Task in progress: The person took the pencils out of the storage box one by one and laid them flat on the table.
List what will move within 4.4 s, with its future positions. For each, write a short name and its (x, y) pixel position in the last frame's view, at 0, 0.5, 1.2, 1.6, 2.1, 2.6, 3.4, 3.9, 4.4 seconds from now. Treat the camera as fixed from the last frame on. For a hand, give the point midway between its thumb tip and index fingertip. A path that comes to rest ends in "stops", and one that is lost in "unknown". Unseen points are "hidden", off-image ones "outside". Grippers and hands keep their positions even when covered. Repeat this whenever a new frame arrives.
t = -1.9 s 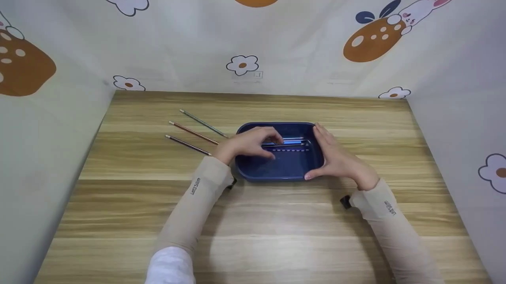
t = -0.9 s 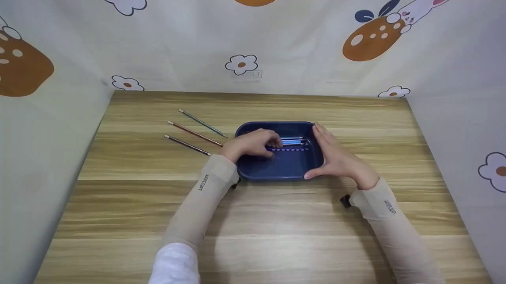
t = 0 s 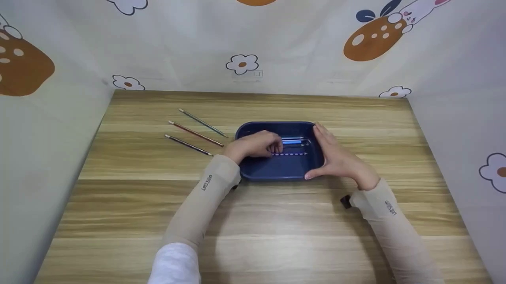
purple dotted pencil: (278, 154) (278, 156) (280, 155) (282, 150) (282, 146) (275, 148) (233, 148) (209, 150) (188, 155)
left hand: (272, 155) (271, 155) (272, 155) (273, 151) (271, 147) (264, 148) (223, 149) (199, 152) (178, 156)

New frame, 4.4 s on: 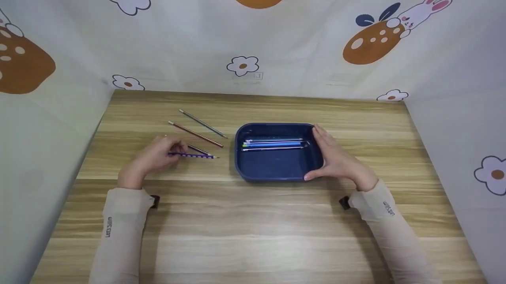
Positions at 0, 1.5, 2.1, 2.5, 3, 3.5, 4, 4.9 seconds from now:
left hand: (178, 157) (184, 153) (201, 148) (218, 147) (239, 150) (258, 153) (266, 154) (262, 152)

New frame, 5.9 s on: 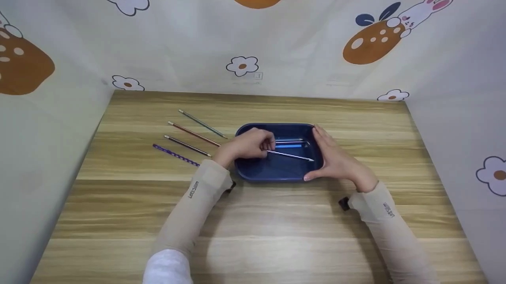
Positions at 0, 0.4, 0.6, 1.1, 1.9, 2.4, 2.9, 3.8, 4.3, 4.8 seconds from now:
black and silver striped pencil: (281, 154) (282, 151) (277, 153) (257, 155) (210, 164) (189, 171) (182, 175) (174, 169) stops
left hand: (265, 153) (264, 151) (260, 151) (239, 153) (194, 162) (174, 170) (166, 175) (161, 166) (162, 164) (168, 157)

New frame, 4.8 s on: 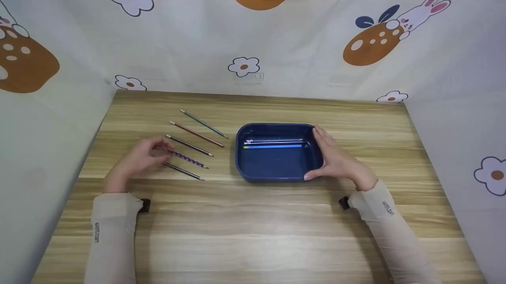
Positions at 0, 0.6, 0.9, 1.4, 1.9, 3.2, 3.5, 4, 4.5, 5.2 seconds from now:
left hand: (170, 156) (177, 147) (181, 145) (194, 144) (212, 145) (251, 147) (260, 149) (265, 151) (264, 152) (269, 150)

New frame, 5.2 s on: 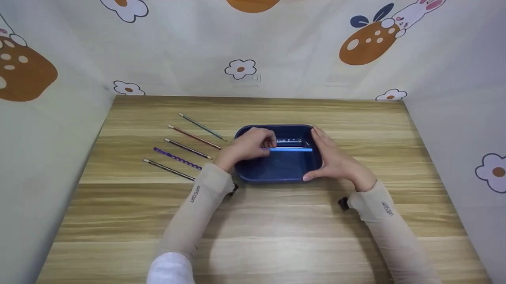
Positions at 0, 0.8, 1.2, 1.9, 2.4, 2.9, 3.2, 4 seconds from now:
light blue pencil: (279, 149) (270, 154) (249, 157) (197, 168) (176, 185) (169, 184) stops
left hand: (268, 151) (255, 154) (234, 157) (186, 169) (164, 185) (159, 185) (159, 181) (162, 177)

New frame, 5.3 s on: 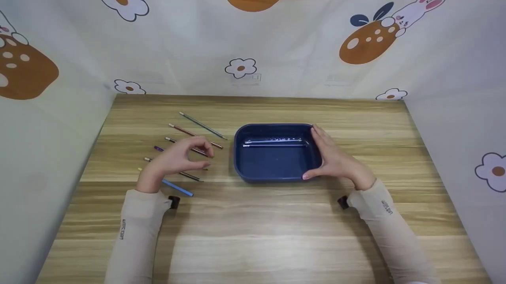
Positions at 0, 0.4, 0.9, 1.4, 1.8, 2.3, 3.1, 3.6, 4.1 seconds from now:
dark blue striped pencil: (273, 146) (273, 146) (273, 146) (273, 146) (273, 146) (273, 146) (276, 150) (277, 154) (279, 157)
left hand: (208, 163) (223, 158) (247, 154) (264, 152) (268, 151) (268, 151) (266, 153) (268, 157) (269, 159)

